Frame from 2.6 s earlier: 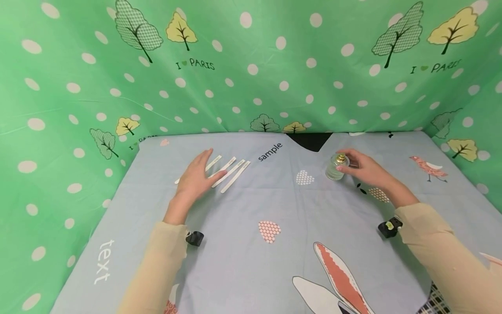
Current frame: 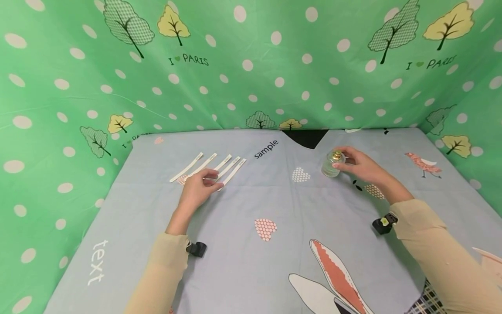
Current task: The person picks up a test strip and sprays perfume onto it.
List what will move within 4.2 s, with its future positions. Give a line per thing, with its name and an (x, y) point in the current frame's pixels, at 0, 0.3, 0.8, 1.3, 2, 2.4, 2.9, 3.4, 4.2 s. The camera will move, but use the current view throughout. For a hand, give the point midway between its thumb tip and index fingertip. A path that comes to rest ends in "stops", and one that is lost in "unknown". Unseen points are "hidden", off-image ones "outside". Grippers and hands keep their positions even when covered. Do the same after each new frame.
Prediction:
glass perfume bottle: (333, 164) (333, 164) (333, 164) (333, 164) (333, 163) (334, 164) (335, 162) (340, 152) (331, 145)
white paper test strip: (232, 174) (232, 174) (232, 174) (232, 174) (231, 175) (230, 175) (235, 174) (228, 160) (233, 151)
left hand: (217, 180) (217, 180) (216, 186) (214, 188) (215, 189) (215, 191) (213, 189) (209, 180) (213, 165)
right hand: (333, 157) (333, 157) (332, 157) (333, 157) (332, 156) (332, 160) (334, 159) (337, 148) (332, 134)

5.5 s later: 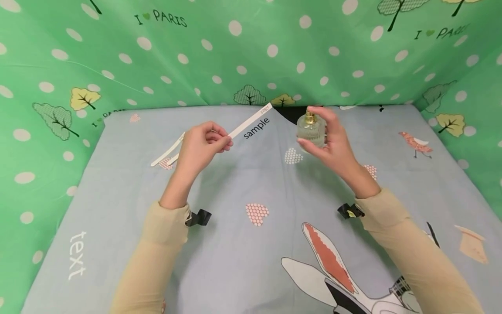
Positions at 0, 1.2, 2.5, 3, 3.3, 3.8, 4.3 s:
glass perfume bottle: (311, 130) (301, 126) (303, 129) (310, 124) (312, 124) (315, 124) (317, 125)
white paper test strip: (249, 121) (260, 121) (266, 126) stops
left hand: (225, 137) (234, 137) (242, 141) stops
right hand: (304, 125) (290, 121) (292, 123) (300, 118) (302, 118) (305, 118) (306, 118)

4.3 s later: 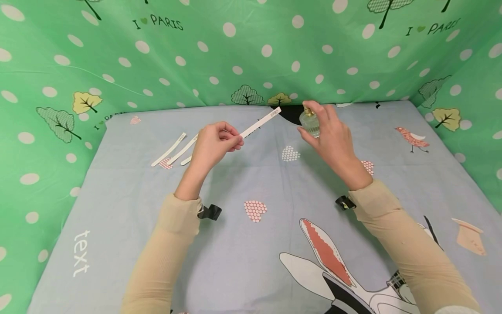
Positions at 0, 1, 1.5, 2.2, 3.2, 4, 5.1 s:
white paper test strip: (260, 123) (257, 124) (257, 126) (255, 131) (250, 144) (246, 149) (246, 149)
left hand: (237, 137) (237, 137) (236, 139) (236, 144) (230, 150) (218, 153) (200, 153)

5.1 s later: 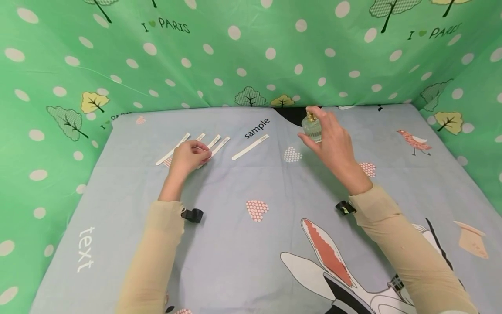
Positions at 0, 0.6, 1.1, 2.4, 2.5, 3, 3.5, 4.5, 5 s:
white paper test strip: (219, 147) (219, 147) (206, 154) (203, 140) (204, 138) (216, 129) (222, 123) (226, 125) (230, 129)
left hand: (204, 153) (195, 158) (191, 165) (195, 162) (196, 160) (206, 152) (213, 145) (219, 143) (221, 143)
right hand: (302, 121) (309, 117) (316, 115) (307, 120) (306, 121) (303, 123) (300, 123) (297, 124) (295, 125)

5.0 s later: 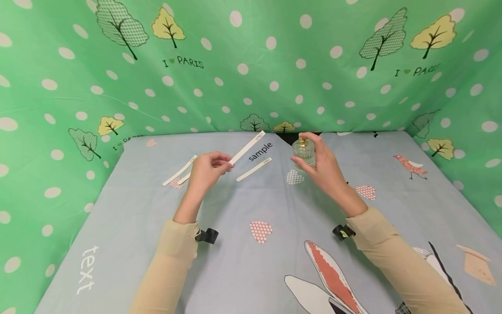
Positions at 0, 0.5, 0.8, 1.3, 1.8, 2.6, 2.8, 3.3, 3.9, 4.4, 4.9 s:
glass perfume bottle: (304, 153) (302, 153) (301, 152) (299, 153) (299, 154) (296, 157) (295, 157) (294, 158) (293, 160) (296, 158) (299, 158)
white paper test strip: (246, 148) (248, 150) (250, 149) (252, 151) (256, 153) (261, 156) (262, 156) (264, 157) (265, 158) (263, 156) (258, 154)
left hand: (228, 162) (229, 163) (230, 163) (233, 165) (237, 167) (241, 169) (241, 169) (243, 170) (244, 171) (243, 168) (239, 166)
right hand: (296, 146) (293, 146) (293, 146) (291, 147) (290, 149) (287, 151) (287, 152) (285, 153) (283, 155) (287, 153) (290, 152)

